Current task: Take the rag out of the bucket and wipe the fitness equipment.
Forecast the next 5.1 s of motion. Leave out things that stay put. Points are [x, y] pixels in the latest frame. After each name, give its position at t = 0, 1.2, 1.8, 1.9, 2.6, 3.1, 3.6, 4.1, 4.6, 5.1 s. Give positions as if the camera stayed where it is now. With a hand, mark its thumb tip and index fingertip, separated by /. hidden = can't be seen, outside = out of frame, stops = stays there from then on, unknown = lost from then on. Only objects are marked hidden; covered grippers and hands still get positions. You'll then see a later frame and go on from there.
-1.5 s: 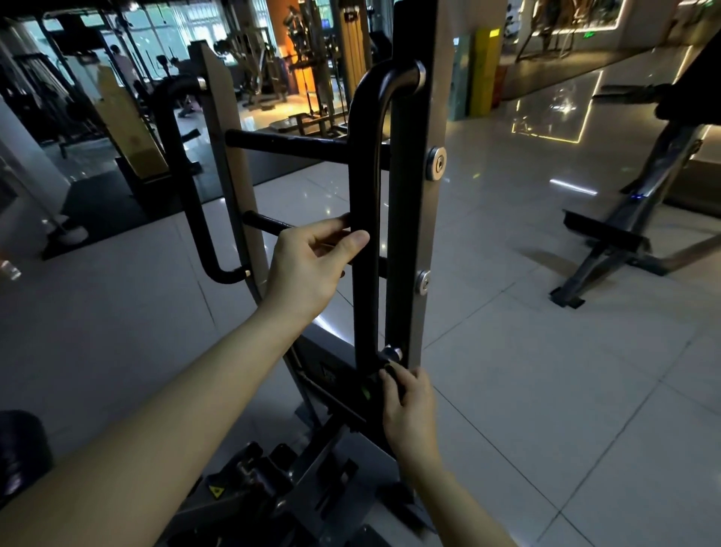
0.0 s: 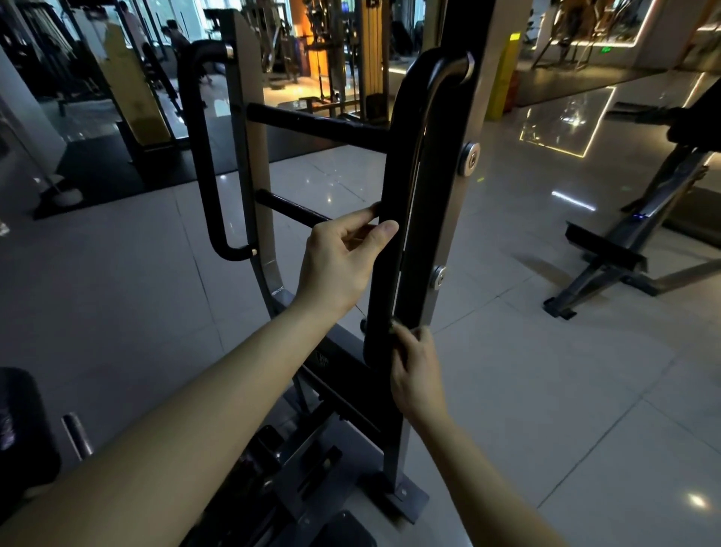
dark blue rag with green patch: [383, 342] [404, 384] [390, 384] [385, 385] [365, 392] [333, 368] [365, 369] [360, 359] [350, 234] [368, 244]
left hand: [388, 223]/[384, 204] [389, 223]/[385, 206] [388, 223]/[389, 208] [388, 225]/[389, 210] [351, 347]/[353, 340] [330, 369]/[333, 357] [361, 351]/[373, 343] [357, 342]/[373, 335] [331, 219]/[349, 202] [362, 232]/[376, 211]
right hand: [394, 343]/[386, 316] [404, 366]/[394, 367] [389, 375]/[385, 371] [382, 375]/[382, 371] [373, 381]/[354, 380] [407, 358]/[392, 372] [409, 338]/[391, 343] [395, 327]/[379, 324] [404, 303]/[384, 297] [413, 304]/[392, 269]

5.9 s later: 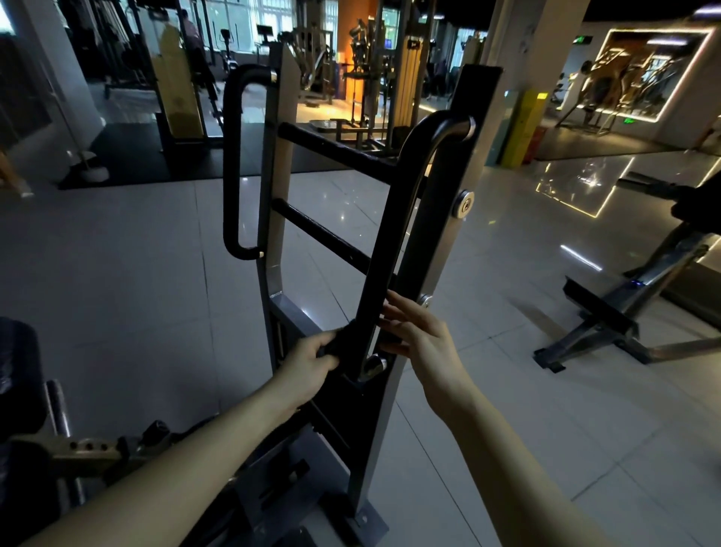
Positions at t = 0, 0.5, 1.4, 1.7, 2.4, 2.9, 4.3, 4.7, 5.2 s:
dark blue rag with green patch: [342, 346] [338, 345] [383, 308] [377, 345] [369, 364] [409, 265] [472, 96] [437, 152] [446, 128]
left hand: [336, 357]/[350, 328] [343, 359]/[351, 331] [352, 313]/[347, 296] [359, 297]/[356, 271] [385, 260]/[387, 246] [384, 259]/[392, 247] [400, 190]/[419, 162] [406, 188]/[410, 163] [402, 186]/[418, 156]
right hand: [398, 325]/[384, 289] [402, 331]/[386, 300] [398, 301]/[397, 281] [376, 351]/[367, 338] [376, 360]/[358, 351] [417, 253]/[407, 242] [470, 142]/[466, 111] [451, 152]/[443, 117] [461, 137]/[448, 114]

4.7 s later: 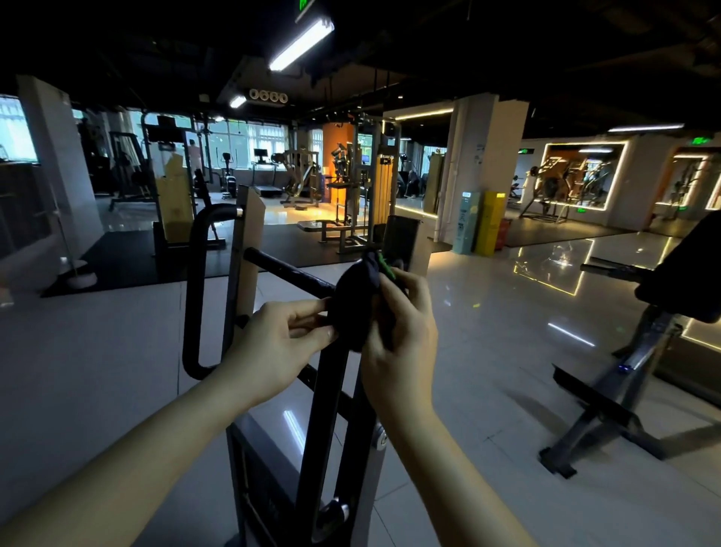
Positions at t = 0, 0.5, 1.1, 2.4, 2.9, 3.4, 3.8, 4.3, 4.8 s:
dark blue rag with green patch: [360, 299] [371, 273] [365, 302] [325, 472] [329, 530] outside outside outside outside
left hand: [337, 330]/[343, 303] [334, 329]/[347, 299] [327, 331]/[338, 303] [308, 468]/[318, 421] outside/[298, 492] outside outside outside outside
right hand: [373, 300]/[365, 268] [385, 282]/[373, 260] [377, 304]/[361, 286] [341, 468]/[321, 456] [353, 537]/[339, 515] outside outside outside outside

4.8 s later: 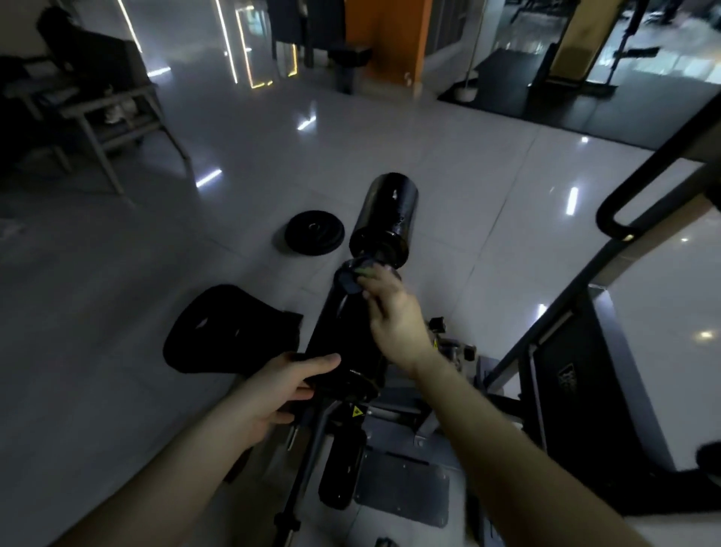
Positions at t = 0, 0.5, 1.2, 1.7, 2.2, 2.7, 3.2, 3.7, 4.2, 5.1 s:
dark blue rag with green patch: [357, 276] [356, 300] [355, 337] [357, 264] [345, 320] [342, 312] [382, 313] [344, 311] [344, 312] [341, 327]
left hand: [344, 355]/[327, 359] [342, 358]/[333, 362] [357, 356]/[342, 367] [360, 362]/[338, 365] [344, 384]/[332, 376] [326, 351]/[319, 363] [319, 323]/[311, 279] [339, 321]/[349, 300] [344, 319]/[345, 293] [341, 328]/[328, 323]
right hand: [376, 297]/[363, 282] [362, 314]/[356, 298] [372, 347]/[359, 326] [372, 272]/[360, 258] [343, 334]/[343, 312] [347, 312]/[344, 302] [380, 301]/[371, 290] [396, 257]/[357, 277] [349, 352]/[367, 328] [376, 375]/[377, 342]

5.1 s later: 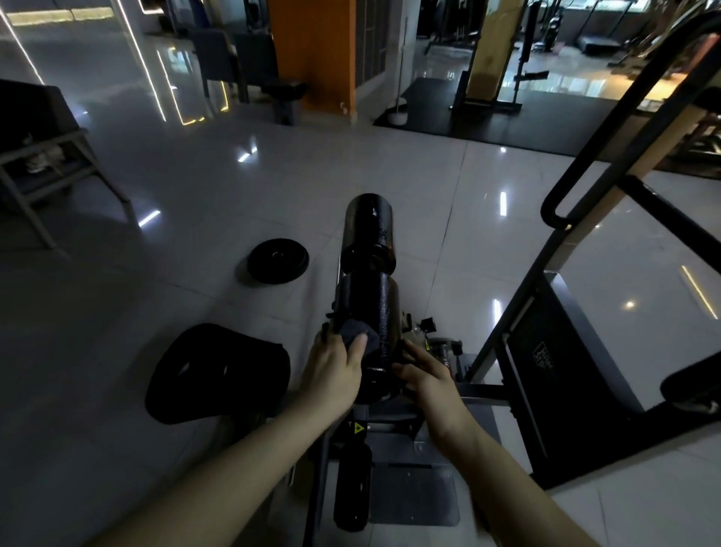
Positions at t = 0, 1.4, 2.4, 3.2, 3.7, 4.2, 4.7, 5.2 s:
dark blue rag with green patch: [356, 337] [346, 312] [361, 303] [371, 299] [385, 267] [351, 326] [330, 277] [366, 281]
left hand: [359, 337]/[340, 337] [352, 319]/[350, 309] [362, 329]/[376, 306] [358, 313]/[378, 300] [375, 273]/[384, 263] [335, 341]/[357, 313] [329, 278]/[330, 267] [361, 286]/[368, 269]
right hand: [400, 374]/[396, 343] [382, 371]/[374, 360] [391, 368]/[381, 371] [390, 370]/[380, 376] [382, 364]/[390, 368] [384, 375]/[378, 377] [347, 347]/[385, 365] [385, 350]/[371, 377]

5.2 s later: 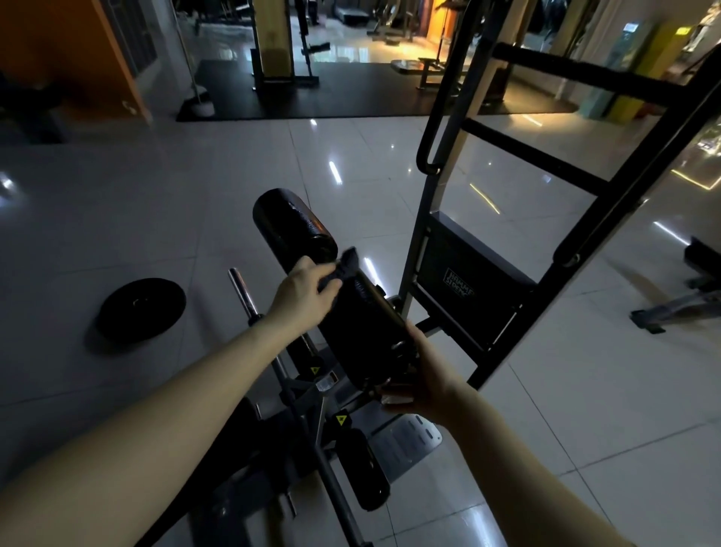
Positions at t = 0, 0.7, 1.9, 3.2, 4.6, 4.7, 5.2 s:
dark blue rag with green patch: [339, 272] [309, 282] [366, 353] [351, 326] [325, 269] [340, 269] [372, 337]
left hand: [339, 278]/[333, 261] [308, 271]/[306, 259] [366, 363]/[372, 334] [356, 336]/[356, 303] [321, 271]/[315, 256] [333, 268]/[328, 256] [372, 351]/[378, 318]
right hand: [401, 322]/[386, 354] [413, 333]/[399, 351] [413, 335]/[399, 353] [398, 332]/[380, 350] [381, 337]/[388, 340] [385, 336]/[384, 344] [438, 335]/[398, 348]

